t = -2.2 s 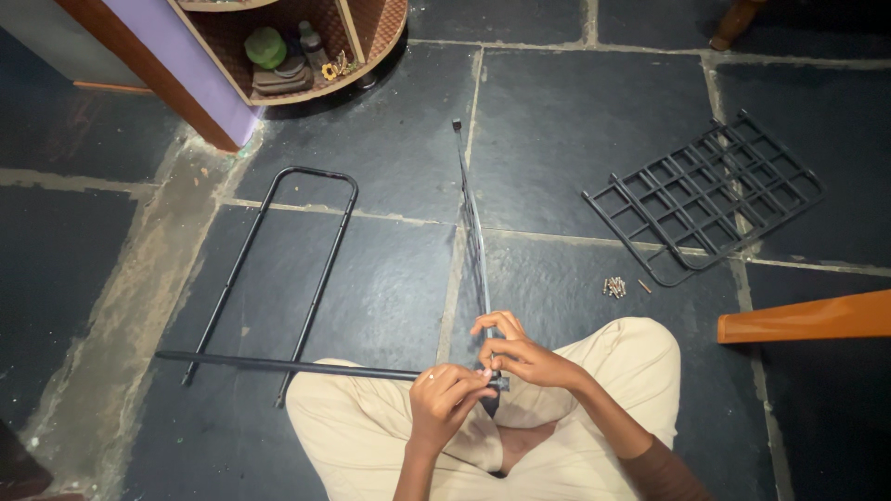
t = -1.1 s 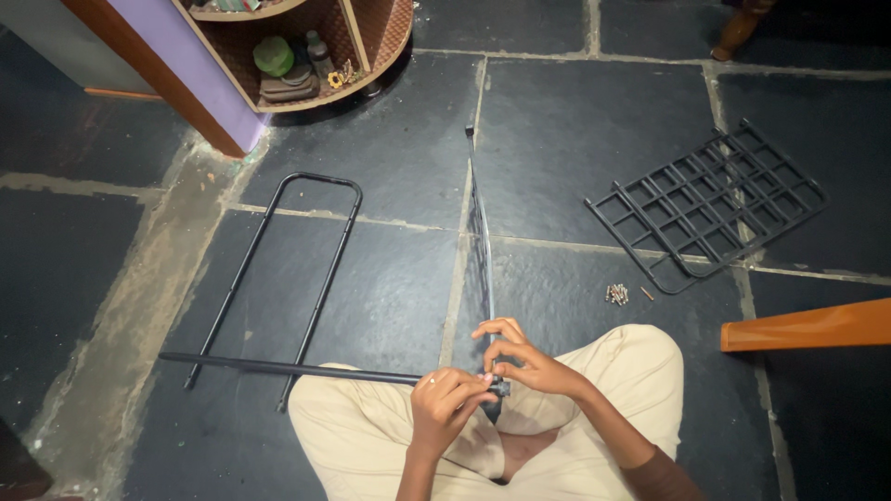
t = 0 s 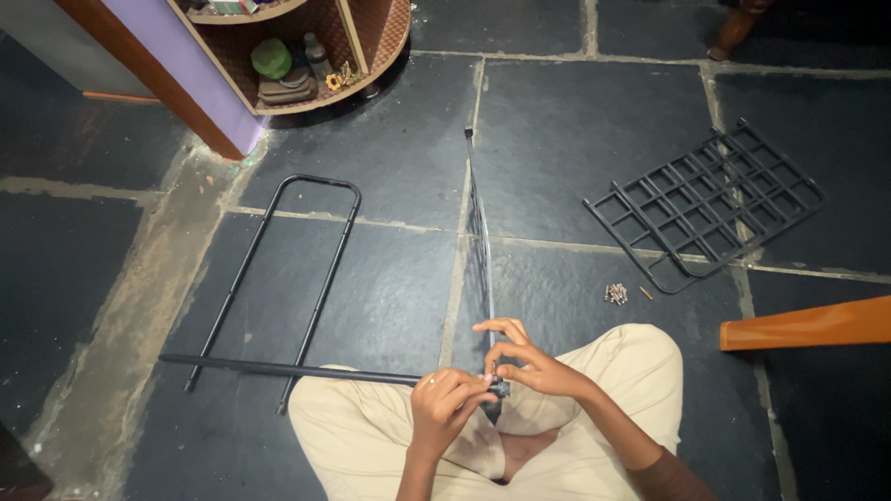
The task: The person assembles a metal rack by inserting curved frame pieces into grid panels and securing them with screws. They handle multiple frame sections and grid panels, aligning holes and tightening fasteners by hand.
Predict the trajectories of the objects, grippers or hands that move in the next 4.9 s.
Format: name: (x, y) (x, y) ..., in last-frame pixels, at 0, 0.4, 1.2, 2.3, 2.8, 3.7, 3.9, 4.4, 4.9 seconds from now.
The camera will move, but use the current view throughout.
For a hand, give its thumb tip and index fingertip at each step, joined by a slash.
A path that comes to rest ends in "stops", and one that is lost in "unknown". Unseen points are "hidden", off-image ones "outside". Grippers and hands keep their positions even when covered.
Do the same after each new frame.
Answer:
left hand: (496, 396)/(484, 384) (495, 396)/(483, 384) (494, 395)/(484, 384) (492, 393)/(480, 375) (492, 393)/(483, 373) (495, 390)/(487, 363) (500, 396)/(492, 363) stops
right hand: (495, 376)/(492, 376) (488, 373)/(492, 372) (492, 375)/(491, 375) (493, 374)/(489, 369) (490, 373)/(492, 372) (491, 353)/(478, 341) (498, 327)/(500, 293) (497, 362)/(498, 339) (495, 346)/(493, 335)

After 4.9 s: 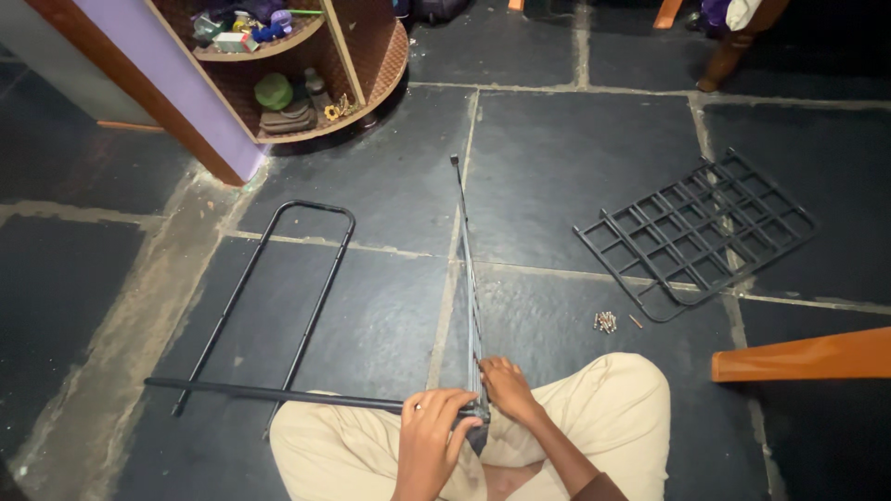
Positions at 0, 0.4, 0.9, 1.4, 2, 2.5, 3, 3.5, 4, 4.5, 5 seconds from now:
black U-shaped metal frame: (316, 398) (317, 398) (317, 398) (314, 397) (319, 396) (318, 396) (321, 393) (325, 381) (319, 370) (317, 375) (315, 365)
left hand: (478, 421)/(470, 396) (478, 421)/(471, 400) (479, 425)/(472, 398) (474, 420)/(467, 399) (473, 421)/(462, 407) (471, 415)/(461, 402) (472, 418)/(467, 391) (466, 408)/(466, 387) (464, 395)/(463, 373) (464, 394)/(464, 372) (456, 400)/(456, 377)
right hand: (482, 376)/(481, 364) (478, 354)/(472, 365) (498, 348)/(498, 352) (473, 393)/(469, 391) (475, 391)/(470, 400) (472, 383)/(468, 392) (495, 338)/(483, 342) (496, 333)/(486, 336) (492, 325)/(481, 323) (462, 344)/(453, 327) (460, 345)/(458, 332)

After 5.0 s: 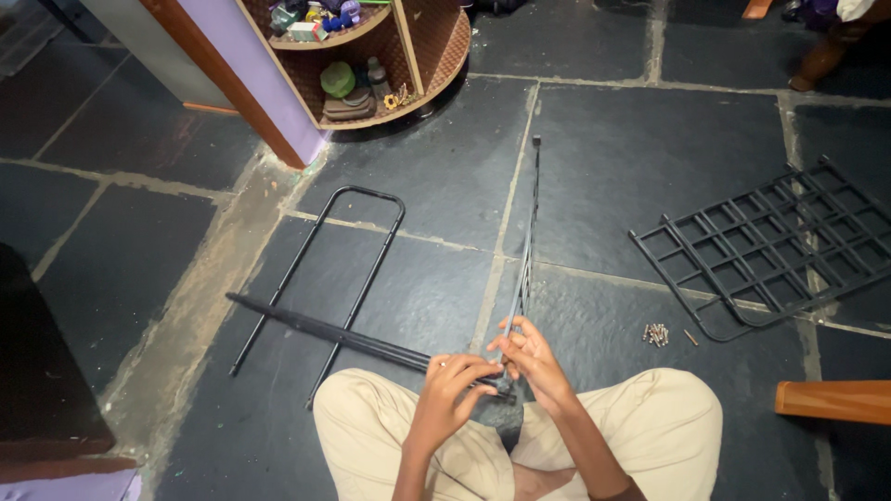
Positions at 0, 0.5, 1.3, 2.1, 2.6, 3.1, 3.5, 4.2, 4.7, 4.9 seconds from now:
black U-shaped metal frame: (362, 342) (392, 284) (394, 286) (393, 285) (395, 280) (395, 280) (398, 283) (404, 288) stops
black metal grid panel: (526, 271) (570, 285) (567, 285) (567, 285) (568, 281) (568, 278) (570, 288) (591, 310) (596, 299) (591, 306)
black U-shaped metal frame: (362, 292) (362, 292) (362, 292) (362, 292) (362, 292) (364, 289) (367, 291) (325, 270) (260, 241) (275, 226)
left hand: (494, 392)/(496, 370) (451, 378)/(460, 360) (468, 389)/(462, 356) (469, 385)/(462, 356) (362, 302)/(341, 287) (363, 323)/(344, 313) (362, 319)/(346, 316) (327, 291)/(325, 304) (271, 304)/(263, 309) (275, 301)/(266, 304)
right hand: (502, 339)/(501, 326) (500, 340)/(492, 334) (545, 316)/(534, 313) (507, 337)/(500, 317) (505, 334)/(495, 319) (504, 334)/(499, 315) (539, 340)/(509, 326) (578, 376)/(549, 355) (554, 365)/(533, 345) (543, 355)/(524, 334)

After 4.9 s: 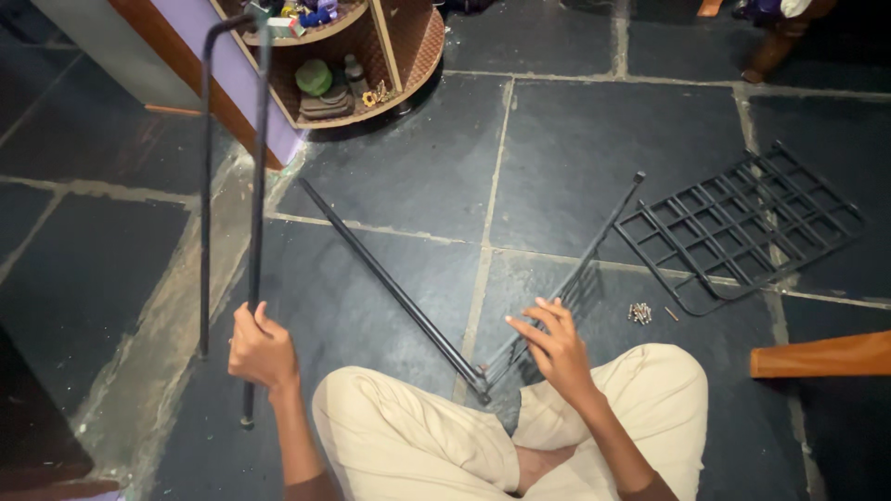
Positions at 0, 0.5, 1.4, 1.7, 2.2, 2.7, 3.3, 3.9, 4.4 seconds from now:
black U-shaped metal frame: (391, 287) (381, 284) (328, 229) (328, 229) (328, 229) (328, 229) (310, 225) (284, 225) (303, 216)
black metal grid panel: (571, 289) (556, 289) (481, 290) (481, 290) (481, 290) (481, 290) (447, 312) (391, 353) (376, 363)
black U-shaped metal frame: (258, 223) (431, 221) (588, 226) (577, 245) (606, 283) (667, 231) (687, 187) (632, 191) (589, 207)
left hand: (258, 302)/(249, 305) (350, 275)/(337, 271) (454, 266)/(438, 254) (505, 251)/(501, 237) (541, 275)/(554, 264) (528, 264)/(507, 238) (469, 283)/(464, 286) (407, 332)/(397, 339) (395, 339)/(395, 338)
right hand: (528, 339)/(509, 319) (487, 338)/(482, 311) (462, 323)/(465, 296) (661, 308)/(706, 306) (630, 317)/(636, 295) (697, 316)/(712, 301) (707, 295)/(724, 276) (626, 268)/(611, 247) (596, 265)/(574, 257)

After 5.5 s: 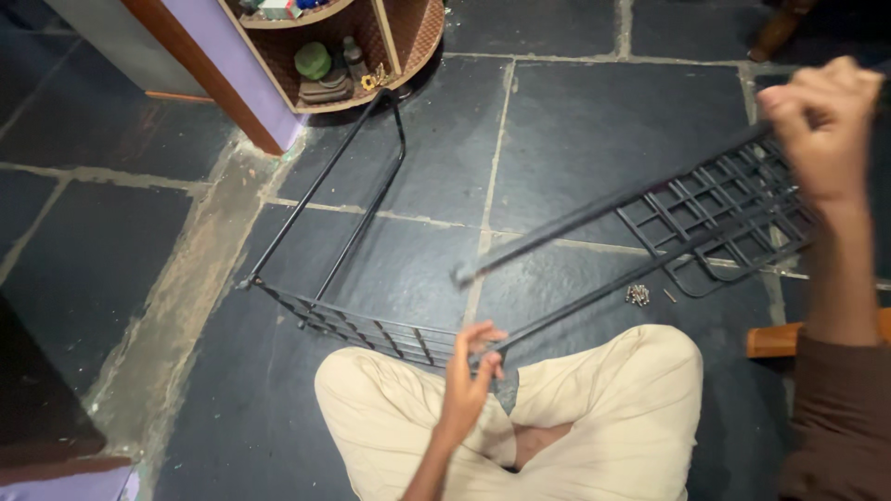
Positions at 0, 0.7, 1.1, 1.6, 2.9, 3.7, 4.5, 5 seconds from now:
black U-shaped metal frame: (626, 198) (563, 231) (553, 237) (543, 240) (514, 220) (514, 229) (518, 226) (515, 219)
small silver screw: hidden hidden hidden hidden hidden hidden (640, 277) (531, 330)
left hand: (494, 352)/(487, 324) (519, 384)/(514, 385) (519, 374)/(517, 386) (500, 361)/(504, 367) (502, 361)/(493, 359) (507, 357)/(495, 359) (500, 362)/(494, 358) (506, 349)/(494, 354)
right hand: (764, 106)/(773, 129) (554, 189)/(581, 194) (537, 193)/(550, 197) (536, 198)/(544, 200) (509, 255)/(506, 241) (666, 273)/(670, 274) (635, 276)/(640, 280) (544, 327)/(537, 328)

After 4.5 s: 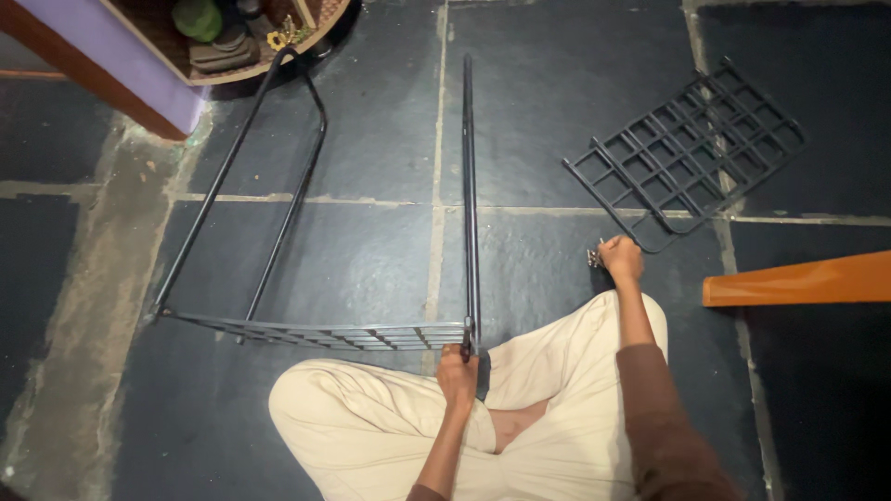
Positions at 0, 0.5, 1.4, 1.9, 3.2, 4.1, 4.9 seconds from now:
black U-shaped metal frame: (472, 206) (467, 199) (486, 195) (554, 206) (565, 241) stops
small silver screw: (601, 244) (498, 315) (505, 302) (508, 295) (497, 335) (497, 331) (492, 343)
left hand: (470, 353)/(464, 350) (475, 339)/(463, 347) (472, 346)/(449, 340) (473, 341)/(451, 333) (489, 348)/(487, 342) stops
right hand: (597, 243)/(601, 247) (510, 310)/(503, 311) (484, 330)/(487, 330) (516, 285)/(512, 287) (500, 333)/(498, 326) (501, 330)/(500, 324) (499, 343)/(496, 341)

